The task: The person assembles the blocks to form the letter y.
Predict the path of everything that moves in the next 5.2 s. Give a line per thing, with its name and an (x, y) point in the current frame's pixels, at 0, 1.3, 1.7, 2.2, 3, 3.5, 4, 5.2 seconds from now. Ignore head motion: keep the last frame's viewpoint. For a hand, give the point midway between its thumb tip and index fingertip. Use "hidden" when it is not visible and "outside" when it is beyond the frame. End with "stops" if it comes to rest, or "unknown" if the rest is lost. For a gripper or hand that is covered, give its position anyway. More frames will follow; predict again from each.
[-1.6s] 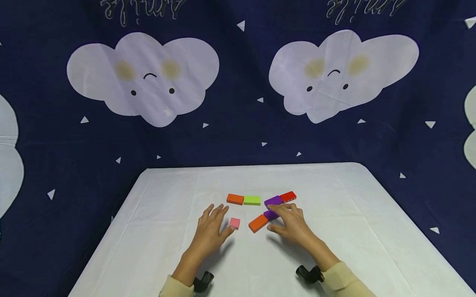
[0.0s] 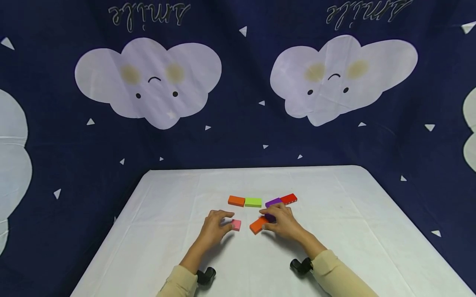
small pink block: (237, 224) (236, 225) (235, 225) (235, 228) (236, 236) (238, 242) (241, 246) (250, 255)
orange rectangular block: (259, 224) (259, 225) (259, 226) (259, 227) (258, 231) (259, 233) (261, 237) (267, 244)
left hand: (234, 220) (235, 224) (235, 225) (235, 227) (236, 237) (239, 242) (242, 247) (250, 256)
right hand: (262, 220) (259, 223) (259, 225) (259, 227) (259, 231) (259, 233) (261, 236) (268, 243)

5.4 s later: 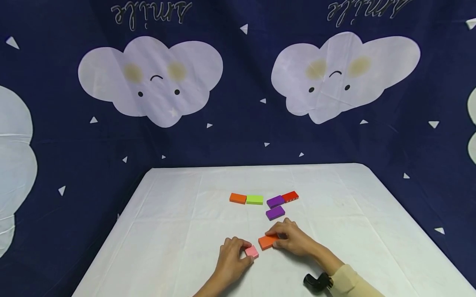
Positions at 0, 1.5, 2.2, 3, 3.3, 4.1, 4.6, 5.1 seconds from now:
small pink block: (252, 252) (257, 254) (257, 255) (261, 256) (262, 256) stops
left hand: (252, 253) (254, 251) (255, 252) (259, 254) (260, 254) (261, 254) (261, 253) (264, 250)
right hand: (270, 240) (272, 236) (272, 238) (271, 237) (270, 236) (270, 237) (271, 235) (277, 226)

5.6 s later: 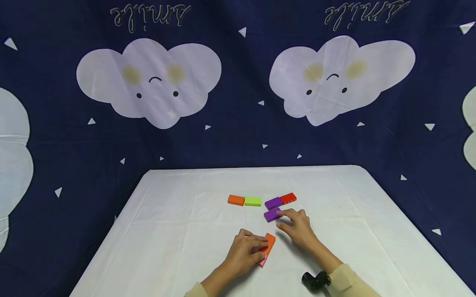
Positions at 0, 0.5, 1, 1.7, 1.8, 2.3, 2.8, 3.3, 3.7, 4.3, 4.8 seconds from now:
purple rectangular block: (273, 214) (273, 214) (273, 214) (273, 215) (273, 214) (273, 215) (276, 216) (281, 221) (280, 225) (278, 228) (278, 228)

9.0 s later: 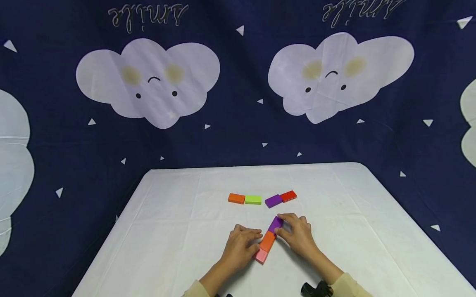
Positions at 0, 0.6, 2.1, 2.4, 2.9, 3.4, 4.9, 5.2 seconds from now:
orange rectangular block: (237, 198) (237, 198) (237, 198) (237, 198) (237, 199) (237, 199) (230, 210) (232, 215)
left hand: (261, 242) (248, 227) (233, 198) (232, 197) (234, 197) (234, 197) (227, 209) (228, 215)
right hand: (277, 224) (271, 233) (268, 239) stops

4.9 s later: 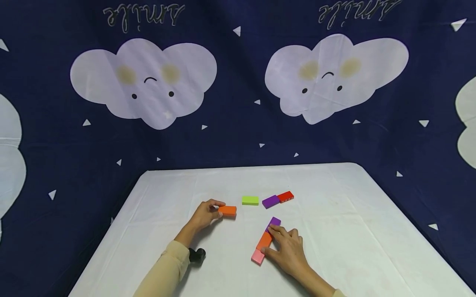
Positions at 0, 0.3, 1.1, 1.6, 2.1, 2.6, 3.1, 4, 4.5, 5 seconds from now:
orange rectangular block: (228, 211) (229, 217) (238, 236) (243, 243) stops
left hand: (224, 210) (225, 216) (234, 233) (240, 240) (243, 242) stops

